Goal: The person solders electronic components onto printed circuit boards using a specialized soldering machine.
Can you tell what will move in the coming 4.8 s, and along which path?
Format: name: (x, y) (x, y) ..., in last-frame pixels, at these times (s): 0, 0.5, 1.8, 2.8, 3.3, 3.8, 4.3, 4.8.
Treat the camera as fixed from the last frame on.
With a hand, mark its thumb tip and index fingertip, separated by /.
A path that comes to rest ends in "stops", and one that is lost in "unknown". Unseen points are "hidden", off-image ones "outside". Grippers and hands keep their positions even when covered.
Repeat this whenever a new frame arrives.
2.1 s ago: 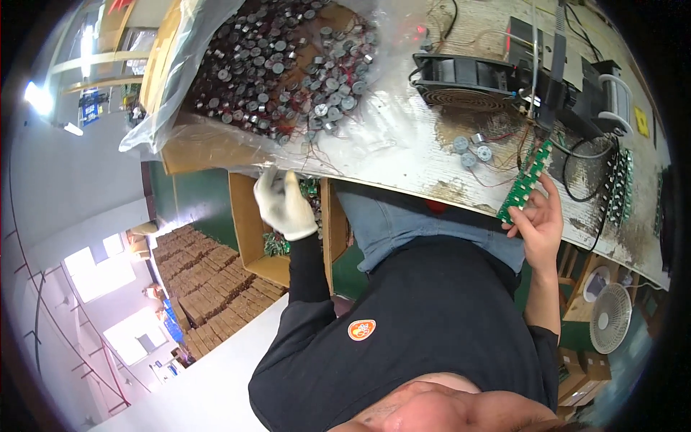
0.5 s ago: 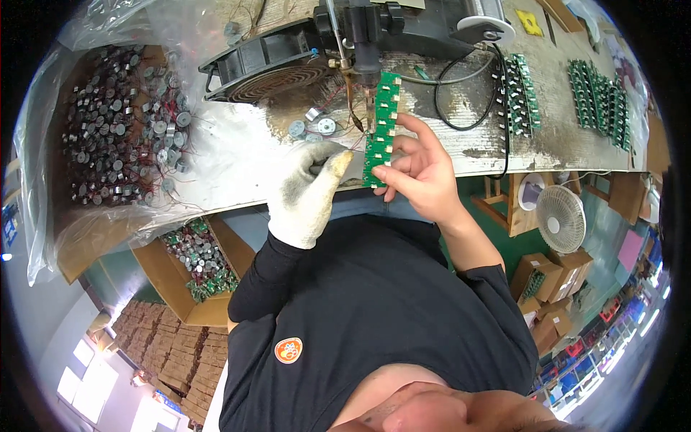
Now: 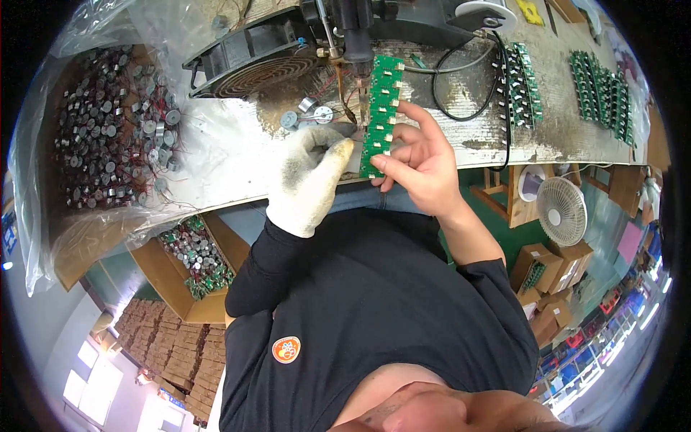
green circuit board strip: (379, 116) (382, 113) (382, 115) (381, 116) (384, 118) (387, 109) (398, 104) (399, 103)
left hand: (343, 146)/(341, 146) (344, 143)/(344, 144) (343, 137)/(345, 137) (343, 136)/(345, 134) (346, 139)/(346, 137) (302, 162)/(284, 140) (186, 215)/(180, 202) (195, 210)/(192, 203)

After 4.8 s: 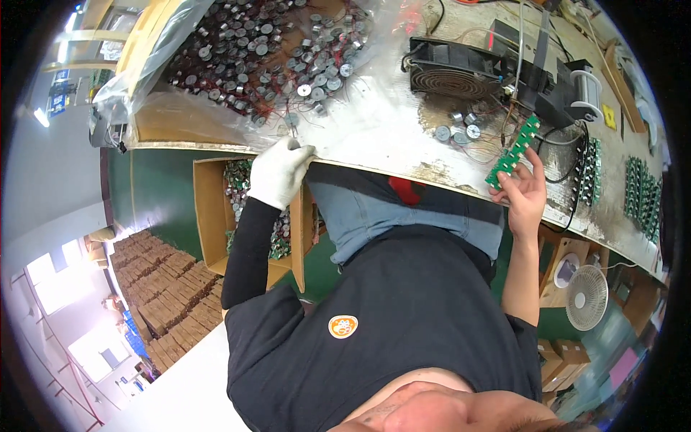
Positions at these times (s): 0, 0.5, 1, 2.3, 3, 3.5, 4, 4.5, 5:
small round metal component with wires: (292, 119) (359, 127) (441, 145) (450, 132) stops
small round metal component with wires: hidden hidden hidden hidden hidden hidden hidden (316, 93) (439, 143)
left hand: (309, 159)/(312, 151) (376, 153)/(375, 145) (469, 175)/(464, 172) (473, 165)/(471, 168) (478, 162)/(477, 166) (476, 161)/(473, 165) (288, 133)/(278, 127) (314, 102)/(307, 94) (434, 156)/(428, 148)

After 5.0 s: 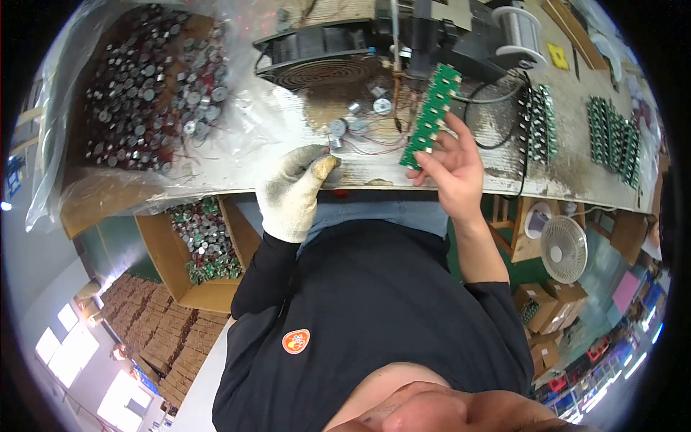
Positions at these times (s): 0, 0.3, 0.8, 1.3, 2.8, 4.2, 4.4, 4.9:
green circuit board strip: (430, 117) (432, 113) (441, 106) hidden (434, 102) (297, 260) (222, 198) (199, 122)
left hand: (329, 160)/(325, 151) (373, 163)/(367, 156) (389, 155)/(388, 155) (385, 153)/(384, 150) (389, 151)/(391, 157) (341, 249)/(342, 215) (255, 187)/(252, 165) (203, 119)/(221, 103)

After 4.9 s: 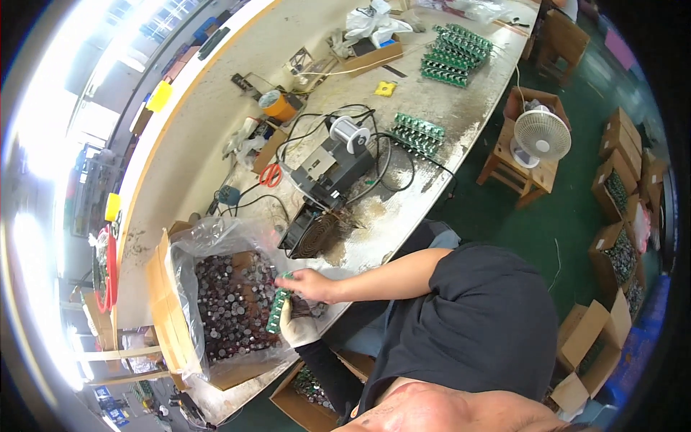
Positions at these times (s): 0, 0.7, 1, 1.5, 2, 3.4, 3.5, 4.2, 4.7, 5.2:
green circuit board strip: (280, 303) (282, 296) (280, 299) (283, 299) (286, 296) (365, 406) (358, 417) hidden hidden hidden
left hand: (281, 304)/(285, 291) (277, 313)/(281, 299) (278, 317)/(280, 303) (281, 321)/(281, 310) (284, 315)/(282, 305) (367, 389)/(370, 387) (359, 393)/(359, 388) (311, 407)/(314, 402) (315, 401)/(318, 399) (316, 396)/(318, 394)
right hand: (279, 286)/(284, 294) (274, 291)/(278, 291) (278, 299)/(279, 284) (282, 301)/(282, 286) (280, 299)/(282, 289) (409, 299)/(410, 297) (422, 276)/(422, 270) (592, 158)/(571, 144) (555, 132)/(537, 126) (553, 132)/(539, 130)

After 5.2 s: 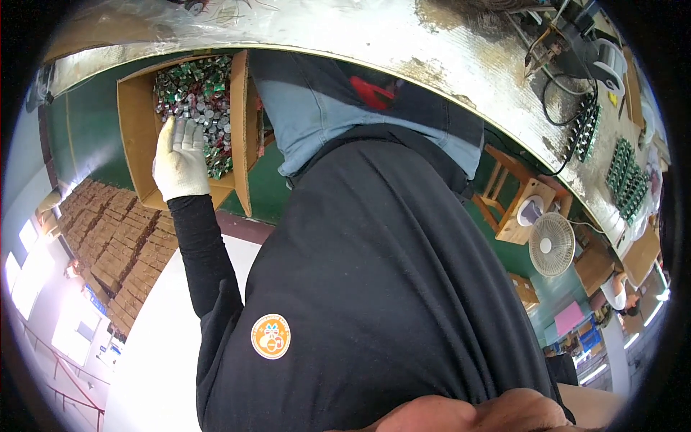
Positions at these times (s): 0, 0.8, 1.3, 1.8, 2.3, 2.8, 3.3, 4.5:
left hand: (167, 123)/(172, 119) (175, 121)/(180, 119) (180, 120)/(184, 115) (183, 119)/(188, 117) (185, 115)/(188, 110) (296, 6)/outside outside outside
right hand: (594, 338)/(599, 323) (581, 323)/(583, 312) (576, 307)/(576, 298) (573, 293)/(571, 286) (578, 271)/(576, 266) (629, 243)/(629, 241) (451, 139)/(452, 139) (587, 131)/(586, 128)

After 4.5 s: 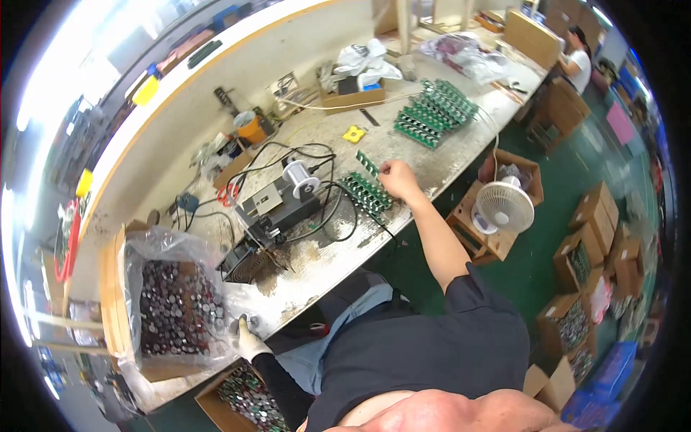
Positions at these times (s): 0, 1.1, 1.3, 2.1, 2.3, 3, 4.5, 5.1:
green circuit board strip: (369, 166) (334, 268) (336, 268) (324, 290) (322, 289) (323, 289) (324, 288) (327, 275)
small round metal component with wires: (253, 322) (279, 310) (281, 307) hidden hidden hidden hidden (284, 289)
left hand: (241, 319)/(237, 319) (290, 298)/(294, 298) (292, 294)/(296, 296) (304, 284)/(309, 288) (303, 284)/(307, 288) (303, 283)/(306, 287) (299, 293)/(286, 288) (227, 308)/(216, 304)
right hand: (380, 177)/(382, 173) (336, 260)/(330, 239) (333, 268)/(329, 245) (327, 287)/(319, 266) (325, 288)/(316, 266) (326, 288)/(315, 266) (323, 283)/(318, 263) (329, 279)/(324, 253)

